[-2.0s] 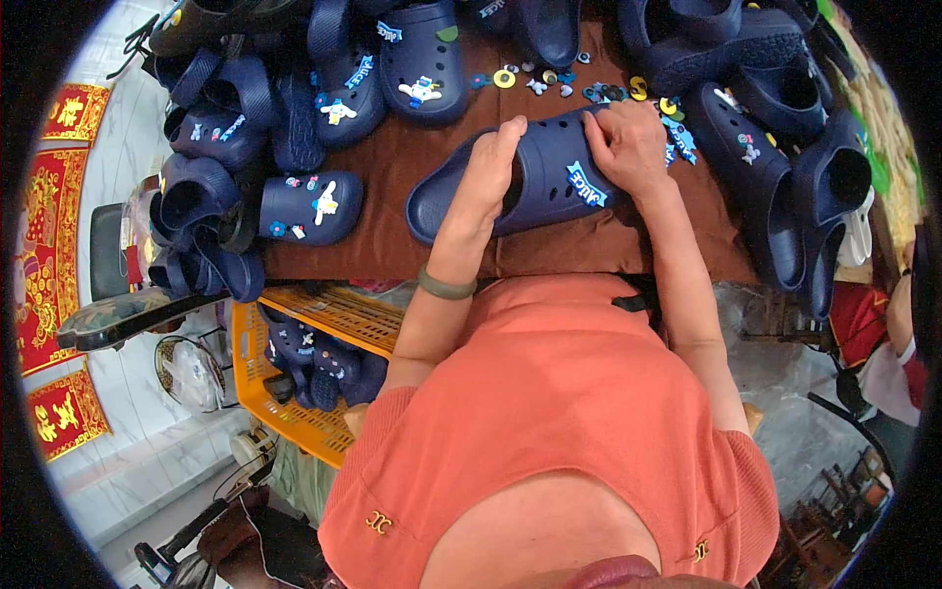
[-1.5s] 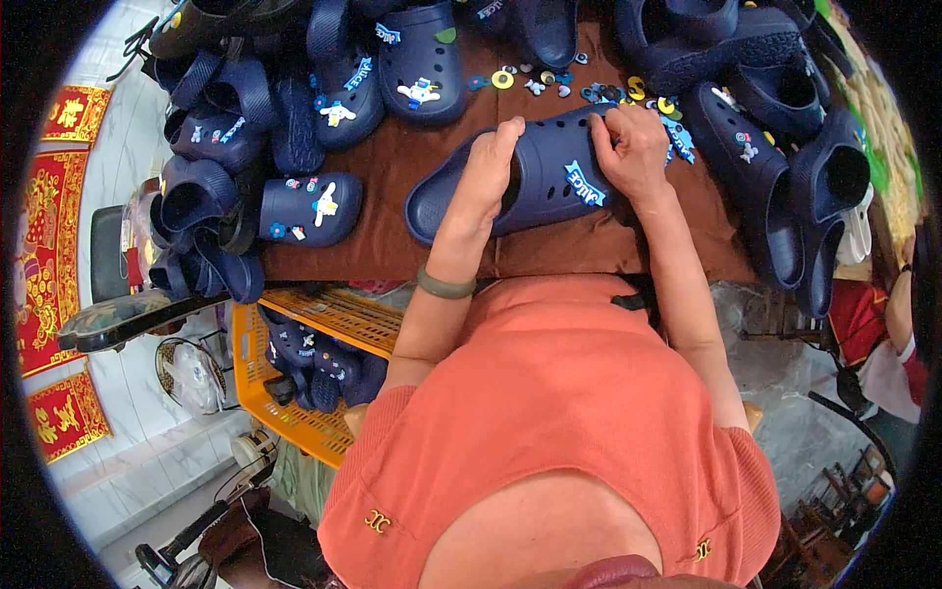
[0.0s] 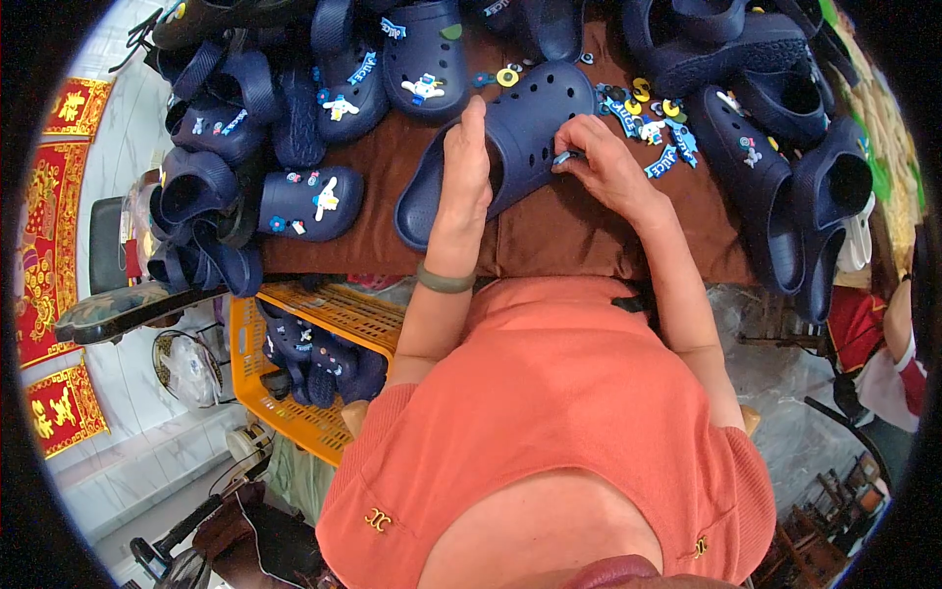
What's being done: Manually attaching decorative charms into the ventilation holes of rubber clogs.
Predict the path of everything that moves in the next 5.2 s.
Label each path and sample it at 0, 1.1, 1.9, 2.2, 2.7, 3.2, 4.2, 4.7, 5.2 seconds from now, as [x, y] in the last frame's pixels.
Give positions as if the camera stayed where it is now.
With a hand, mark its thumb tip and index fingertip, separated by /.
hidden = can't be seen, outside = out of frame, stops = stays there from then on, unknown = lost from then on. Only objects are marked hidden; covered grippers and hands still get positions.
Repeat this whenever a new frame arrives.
navy rubber clog: [503, 152] [504, 153] [506, 151] [502, 148] [500, 149] [506, 149] [520, 156] stops
blue NICE banner charm: [567, 158] [566, 165] [602, 158] [575, 188] [578, 190] [608, 192] stops
white cartoon puppy charm: [651, 131] [651, 131] [651, 131] [651, 131] [651, 131] [648, 131] [591, 115] stops
left hand: [474, 95]/[508, 99] [482, 98]/[511, 107] [485, 101]/[511, 104] [477, 97]/[504, 98] [478, 96]/[506, 98] [515, 118]/[537, 127] [531, 127]/[546, 146] [534, 134]/[550, 141] [539, 137]/[553, 136]
right hand: [565, 166]/[566, 147] [556, 170]/[567, 154] [575, 153]/[601, 155] [569, 160]/[593, 160] [589, 199]/[588, 178] [657, 136]/[650, 113] [599, 135]/[599, 112] [600, 119]/[605, 91] [593, 123]/[581, 78]

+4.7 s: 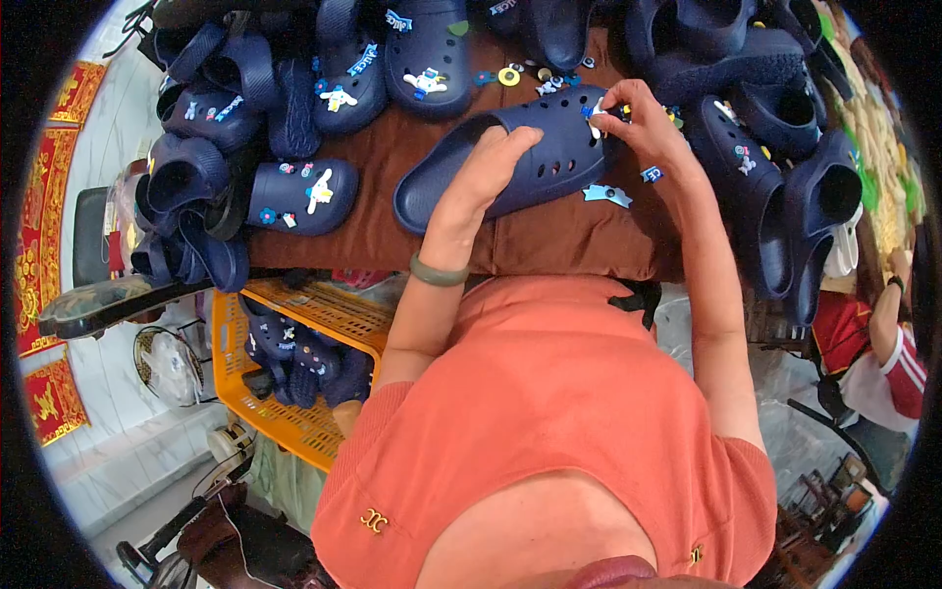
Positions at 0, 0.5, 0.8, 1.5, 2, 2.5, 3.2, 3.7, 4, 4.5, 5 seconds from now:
blue NICE banner charm: [606, 194] [606, 194] [606, 194] [606, 194] [603, 196] [615, 114] [540, 110] [548, 108] [551, 108] [539, 112] [557, 109]
white cartoon puppy charm: [596, 118] [593, 116] [595, 116] [599, 118] [613, 129] stops
left hand: [535, 133]/[549, 141] [540, 137]/[552, 136] [535, 131]/[550, 132] [533, 131]/[545, 133] [532, 129]/[547, 134] [547, 152]/[562, 144] [543, 146]/[555, 152] [543, 142]/[557, 144] [539, 143]/[551, 148] [533, 140]/[543, 150] [533, 136]/[547, 148]
right hand: [596, 122]/[602, 95] [589, 126]/[578, 81] [588, 121]/[580, 82] [603, 121]/[600, 111] [612, 202]/[616, 185] [619, 131]/[621, 114] [569, 123]/[564, 114] [566, 116]/[561, 103] [554, 129]/[544, 117] [538, 117]/[543, 104] [674, 165]/[671, 148]

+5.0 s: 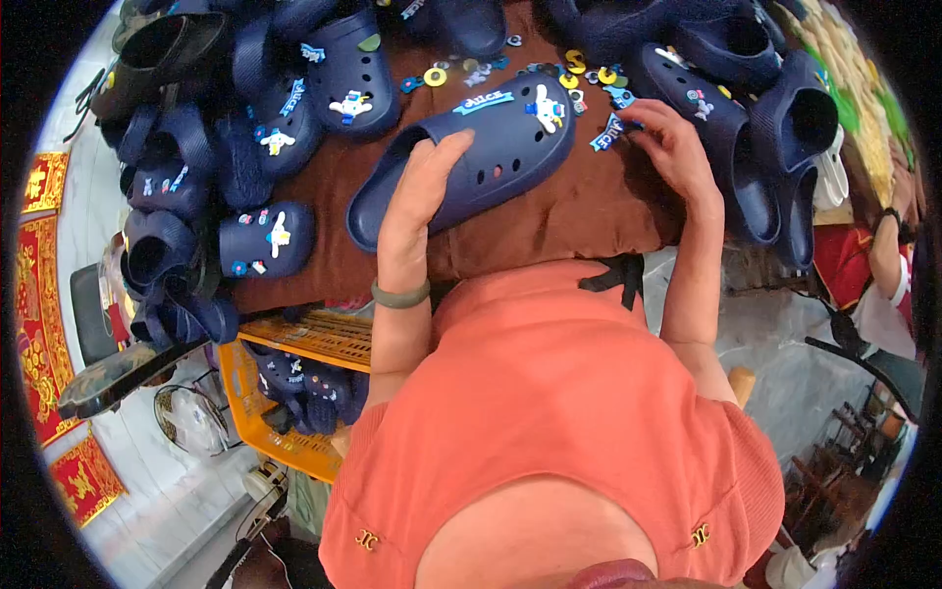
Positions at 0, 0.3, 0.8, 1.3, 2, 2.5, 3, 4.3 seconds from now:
blue NICE banner charm: [606, 134] [602, 140] [619, 153] stops
small pink and blue charm: hidden hidden hidden [560, 131] [522, 157] [518, 156] [524, 159] hidden
round yellow charm: hidden hidden hidden hidden hidden hidden [608, 78] [461, 174]
right hand: [632, 128]/[626, 110] [612, 145]/[612, 132] [588, 111]/[580, 91] [570, 135]/[566, 118] [550, 179]/[529, 160] [550, 187]/[521, 161] [615, 78]/[607, 64] [485, 178]/[492, 158]

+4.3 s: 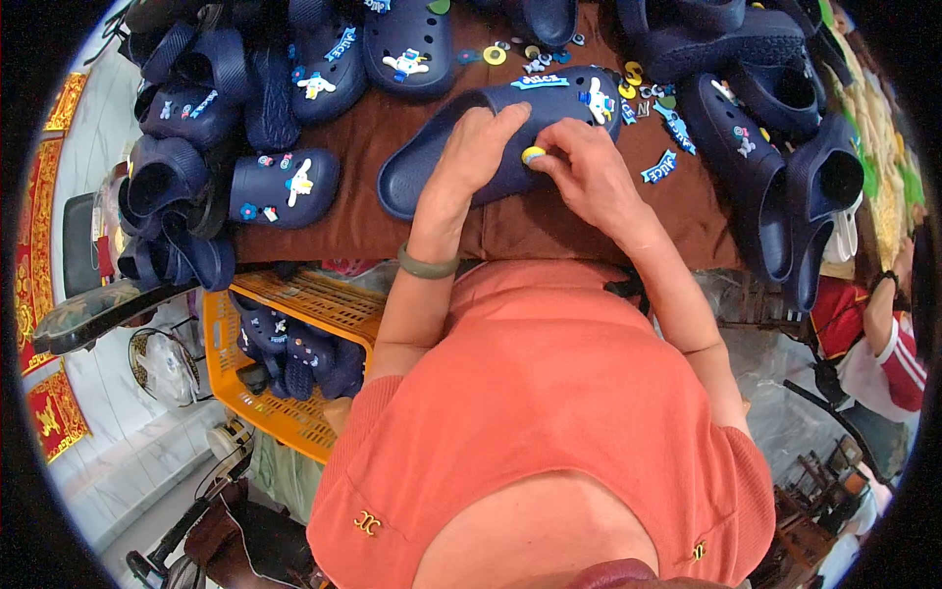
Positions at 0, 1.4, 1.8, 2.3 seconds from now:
navy rubber clog: [506, 140] [503, 136] [509, 133] [505, 117]
round yellow charm: [533, 155] [535, 152] [542, 138] [542, 138]
left hand: [514, 127]/[522, 116] [532, 140]/[516, 132] [538, 152]/[531, 139] [544, 129]/[523, 119]
right hand: [530, 165]/[540, 147] [535, 163]/[550, 149] [537, 163]/[551, 149] [557, 148]/[562, 143]

